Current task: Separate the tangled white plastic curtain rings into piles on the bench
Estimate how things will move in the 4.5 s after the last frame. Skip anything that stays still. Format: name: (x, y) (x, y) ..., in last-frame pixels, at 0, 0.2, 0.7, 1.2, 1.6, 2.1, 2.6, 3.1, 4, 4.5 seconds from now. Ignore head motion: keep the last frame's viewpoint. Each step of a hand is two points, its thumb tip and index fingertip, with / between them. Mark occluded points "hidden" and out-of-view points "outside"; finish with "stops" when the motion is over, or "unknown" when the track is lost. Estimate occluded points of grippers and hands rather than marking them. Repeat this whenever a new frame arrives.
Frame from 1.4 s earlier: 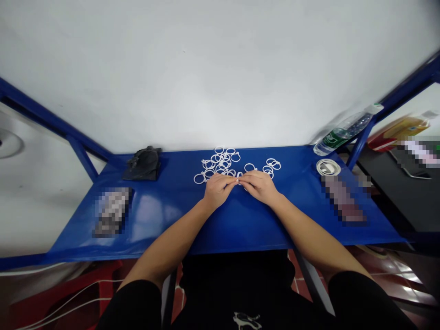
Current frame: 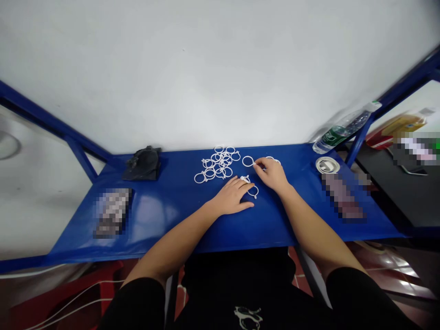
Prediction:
white plastic curtain ring: (253, 191) (253, 191) (256, 194) (256, 194) (256, 194) (256, 194) (256, 194) (271, 187) hidden hidden
white plastic curtain ring: (247, 161) (245, 166) (247, 162) (242, 179) (242, 183) (257, 172) hidden hidden hidden hidden
white plastic curtain ring: (245, 180) (240, 174) (239, 170) (239, 170) (239, 170) (239, 170) (239, 170) (239, 170) (239, 172) (245, 178)
left hand: (254, 205)/(256, 185) (253, 204)/(255, 178) (255, 206)/(260, 193) (242, 179)/(242, 178) (241, 178)/(240, 181) (229, 174)/(229, 167) (232, 178)/(234, 172) (234, 178)/(237, 171) (233, 165)/(238, 165) (243, 174)/(245, 175)
right hand: (255, 165)/(254, 165) (252, 168)/(251, 169) (254, 165)/(254, 164) (243, 177)/(239, 177) (242, 179)/(239, 180) (250, 175)/(250, 170) (256, 177)/(254, 179) (257, 175)/(253, 169) (244, 180)/(241, 181) (249, 179)/(241, 182)

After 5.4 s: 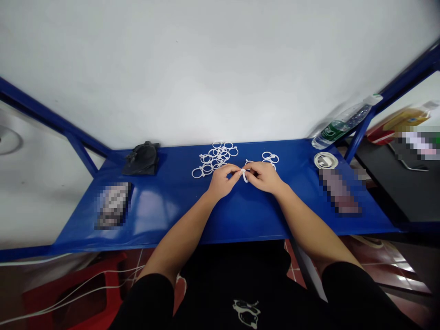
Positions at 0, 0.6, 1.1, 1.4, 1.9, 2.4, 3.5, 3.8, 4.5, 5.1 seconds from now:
white plastic curtain ring: (245, 175) (246, 176) (257, 171) hidden hidden hidden hidden hidden hidden hidden
white plastic curtain ring: hidden hidden hidden hidden (219, 161) (243, 166) (242, 174) (258, 167) hidden hidden
left hand: (242, 171)/(242, 173) (242, 172)/(242, 175) (221, 161)/(219, 154) (220, 161)/(221, 159) (220, 158)/(221, 158) (234, 167)/(237, 168) (239, 169)/(238, 166) (233, 169)/(232, 160) (222, 171)/(219, 161) (223, 169)/(226, 166)
right hand: (245, 172)/(242, 172) (246, 172)/(243, 176) (257, 162)/(260, 164) (246, 170)/(246, 170) (244, 173)/(242, 171) (257, 154)/(250, 152) (241, 169)/(243, 172) (256, 162)/(257, 164) (244, 178)/(242, 174) (248, 170)/(249, 165)

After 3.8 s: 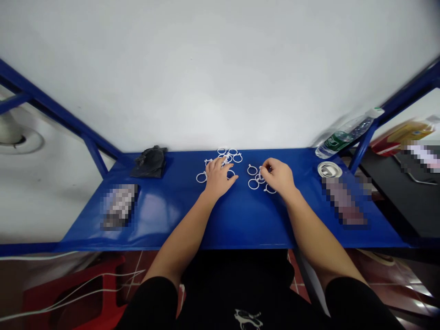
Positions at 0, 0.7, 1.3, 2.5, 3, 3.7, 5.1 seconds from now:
white plastic curtain ring: hidden hidden (233, 174) (246, 182) (259, 171) hidden hidden
white plastic curtain ring: hidden hidden hidden hidden (229, 169) (235, 167) (259, 172)
left hand: (237, 175)/(236, 166) (226, 177)/(223, 167) (227, 175)/(229, 172) (243, 176)/(242, 179) (231, 173)/(230, 167) (234, 170)/(234, 172) (239, 170)/(239, 167)
right hand: (260, 169)/(260, 171) (247, 185)/(245, 181) (251, 177)/(252, 172) (246, 176)/(244, 179) (256, 172)/(257, 174) (247, 177)/(245, 171) (260, 170)/(261, 168)

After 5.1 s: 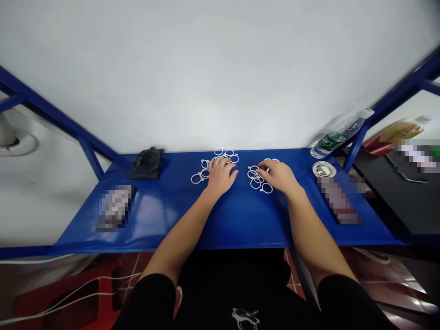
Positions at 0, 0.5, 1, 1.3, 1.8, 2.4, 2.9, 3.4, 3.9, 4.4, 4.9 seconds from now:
white plastic curtain ring: hidden hidden hidden (236, 168) (241, 175) (242, 180) hidden hidden hidden hidden hidden
white plastic curtain ring: hidden hidden hidden (220, 153) (220, 153) (220, 153) (225, 155) (230, 154) (243, 174) (245, 180) (254, 174)
left hand: (236, 170)/(236, 167) (236, 161)/(232, 157) (231, 164)/(229, 167) (234, 164)/(233, 167) (243, 179)/(240, 182) (242, 175)/(241, 179) (227, 156)/(229, 154) (231, 156)/(233, 150) (245, 174)/(244, 173) (246, 176)/(246, 178) (234, 174)/(233, 170)
right hand: (257, 170)/(257, 167) (250, 174)/(249, 172) (250, 175)/(249, 173) (250, 173)/(248, 170) (245, 175)/(242, 175) (245, 177)/(244, 179) (267, 159)/(270, 167) (256, 165)/(254, 166) (246, 174)/(242, 174) (249, 177)/(248, 180) (258, 168)/(261, 172)

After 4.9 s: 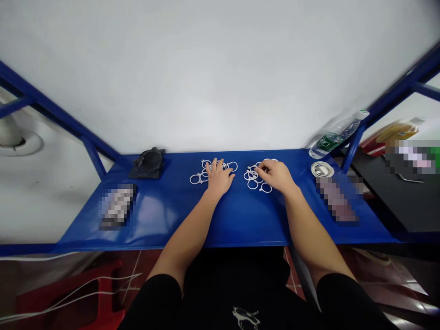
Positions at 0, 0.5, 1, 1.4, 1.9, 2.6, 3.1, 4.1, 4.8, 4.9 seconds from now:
white plastic curtain ring: (233, 166) (248, 172) (244, 178) (241, 180) (243, 174) (241, 176) (254, 171) hidden hidden hidden
white plastic curtain ring: hidden hidden hidden hidden hidden hidden hidden (226, 169) (241, 177) (243, 176)
left hand: (233, 174)/(232, 170) (246, 176)/(247, 176) (244, 177)/(244, 181) (238, 177)/(243, 182) (243, 173)/(243, 175) (243, 172)/(240, 174) (224, 169)/(222, 162) (230, 164)/(231, 164) (241, 172)/(241, 174) (243, 173)/(242, 176)
right hand: (256, 168)/(259, 172) (251, 164)/(243, 167) (244, 175)/(242, 174) (243, 176)/(242, 177) (245, 174)/(242, 177) (245, 173)/(241, 174) (257, 169)/(256, 170) (243, 175)/(240, 170) (245, 174)/(242, 176) (246, 173)/(243, 175)

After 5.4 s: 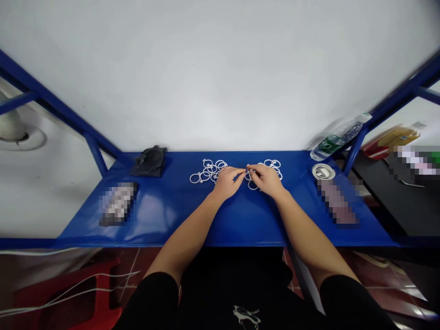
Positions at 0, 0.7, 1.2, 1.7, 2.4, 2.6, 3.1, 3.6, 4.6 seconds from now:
white plastic curtain ring: hidden (223, 166) (238, 166) (244, 178) (254, 172) hidden hidden hidden hidden
white plastic curtain ring: hidden hidden hidden hidden (221, 165) (222, 167) (244, 173) (245, 174) (254, 173)
left hand: (243, 173)/(246, 172) (224, 171)/(225, 170) (239, 171)/(239, 172) (245, 173)/(243, 175) (223, 170)/(222, 168) (223, 169)/(224, 171) (244, 174)/(243, 176) (244, 174)/(244, 177) (212, 165)/(209, 165)
right hand: (252, 171)/(245, 167) (249, 175)/(246, 172) (245, 174)/(242, 169) (247, 173)/(242, 174) (258, 168)/(254, 167) (250, 173)/(247, 172) (246, 176)/(243, 176) (247, 175)/(244, 174) (254, 168)/(257, 172)

